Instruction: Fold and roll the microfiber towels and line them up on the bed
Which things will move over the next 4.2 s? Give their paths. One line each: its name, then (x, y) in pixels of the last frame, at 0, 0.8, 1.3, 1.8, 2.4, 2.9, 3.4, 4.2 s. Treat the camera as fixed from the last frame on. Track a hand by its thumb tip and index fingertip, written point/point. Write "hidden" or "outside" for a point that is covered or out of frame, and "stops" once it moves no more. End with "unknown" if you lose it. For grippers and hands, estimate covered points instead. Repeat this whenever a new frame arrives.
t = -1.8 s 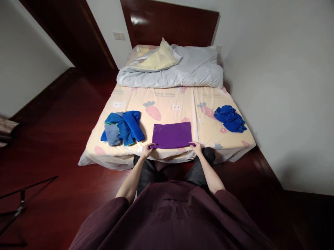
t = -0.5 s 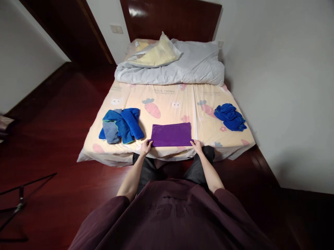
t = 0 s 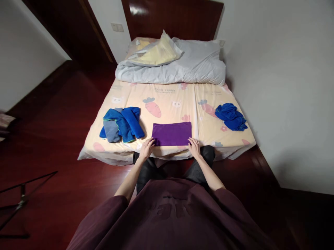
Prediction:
left hand: (154, 145)/(155, 140) (157, 142)/(162, 138) (156, 142)/(160, 140) (155, 143)/(154, 141) (153, 142)/(152, 141) (152, 141)/(151, 142) (152, 140)/(151, 143) (157, 147)/(160, 140)

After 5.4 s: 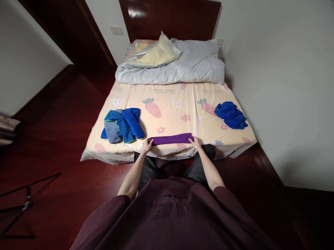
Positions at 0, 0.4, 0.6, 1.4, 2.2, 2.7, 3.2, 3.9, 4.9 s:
purple microfiber towel: (171, 139) (172, 140) (171, 140) (171, 141) (169, 140) (170, 139) (167, 132) (150, 113) (140, 116)
left hand: (153, 139)/(152, 141) (152, 139)/(152, 141) (152, 139)/(151, 141) (152, 139)/(149, 140) (165, 146)/(165, 147) (163, 137)/(165, 139) (165, 126)/(163, 126) (157, 112)/(152, 109) (148, 116)/(144, 111)

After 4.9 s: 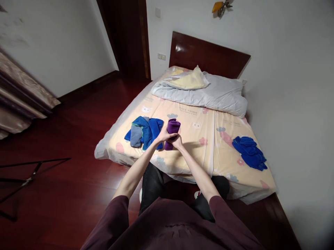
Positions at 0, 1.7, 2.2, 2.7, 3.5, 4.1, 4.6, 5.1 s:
purple microfiber towel: (172, 132) (171, 129) (170, 129) (163, 127) (162, 130) stops
long blue microfiber towel: (248, 151) (248, 151) (248, 151) (248, 150) (234, 153) (205, 167) (195, 170) (194, 180)
left hand: (177, 134)/(174, 128) (176, 136)/(172, 127) (178, 134)/(179, 129) (166, 130)/(167, 125) (176, 154)/(179, 149) (187, 181)/(186, 177) (178, 179)/(178, 179) (184, 180)/(179, 171)
right hand: (166, 139)/(170, 135) (180, 154)/(184, 147) (231, 191)/(230, 189) (242, 157)/(242, 154) (227, 160)/(226, 159) (198, 186)/(198, 177) (197, 182)/(194, 180) (213, 185)/(209, 181)

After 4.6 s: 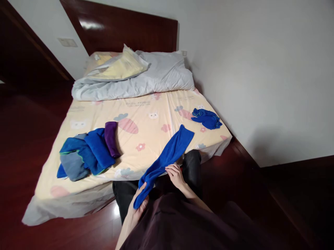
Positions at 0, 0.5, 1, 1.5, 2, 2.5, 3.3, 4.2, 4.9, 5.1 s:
long blue microfiber towel: (164, 160) (165, 170) (165, 182) (172, 167) (168, 172) (149, 179) (150, 175) (147, 171) (149, 168) (149, 163)
left hand: (145, 182)/(147, 181) (147, 181)/(143, 174) (120, 180)/(117, 181) (158, 188)/(162, 185) (146, 188)/(146, 190) (106, 198)/(108, 196) (76, 201)/(88, 189) (64, 193)/(73, 182) (73, 179)/(77, 176) (64, 168)/(70, 165)
right hand: (168, 171)/(164, 171) (178, 166)/(175, 165) (162, 184)/(161, 183) (155, 190)/(155, 191) (160, 182)/(155, 181) (189, 164)/(181, 160) (211, 157)/(207, 155) (216, 145)/(213, 144) (215, 147)/(212, 146) (215, 140)/(213, 139)

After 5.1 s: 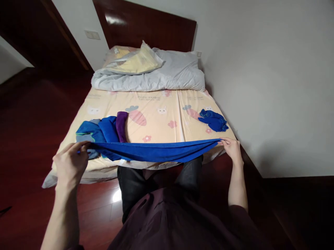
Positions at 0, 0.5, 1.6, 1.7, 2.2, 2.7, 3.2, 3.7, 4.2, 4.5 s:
long blue microfiber towel: (156, 151) (159, 143) (165, 140) (165, 142) (171, 135) (169, 112) (169, 134) stops
left hand: (85, 143)/(89, 142) (91, 140)/(91, 139) (92, 139)/(97, 138) (93, 139)/(98, 139) (117, 116)/(116, 118) (114, 116)/(118, 114) (130, 150)/(134, 151) (130, 155)/(133, 156) (149, 139)/(150, 135) (149, 143)/(151, 136)
right hand: (221, 140)/(218, 139) (227, 136)/(225, 135) (232, 135)/(232, 134) (233, 135)/(233, 134) (220, 116)/(222, 118) (219, 118)/(218, 116) (207, 143)/(204, 142) (209, 146)/(207, 145) (170, 135)/(166, 131) (154, 141)/(150, 137)

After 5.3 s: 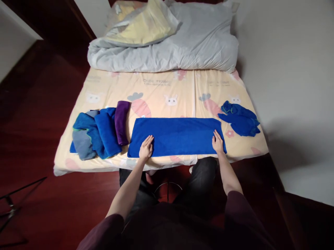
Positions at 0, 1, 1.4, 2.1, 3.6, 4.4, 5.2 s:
left hand: (152, 144)/(155, 136) (169, 136)/(174, 131) (141, 137)/(144, 131) (148, 125)/(145, 119) (143, 125)/(143, 117) (143, 124)/(142, 119) (137, 171)/(132, 160)
right hand: (214, 136)/(212, 131) (215, 136)/(215, 130) (215, 136)/(214, 130) (215, 136)/(214, 130) (193, 126)/(192, 121) (218, 141)/(219, 134) (222, 161)/(225, 154)

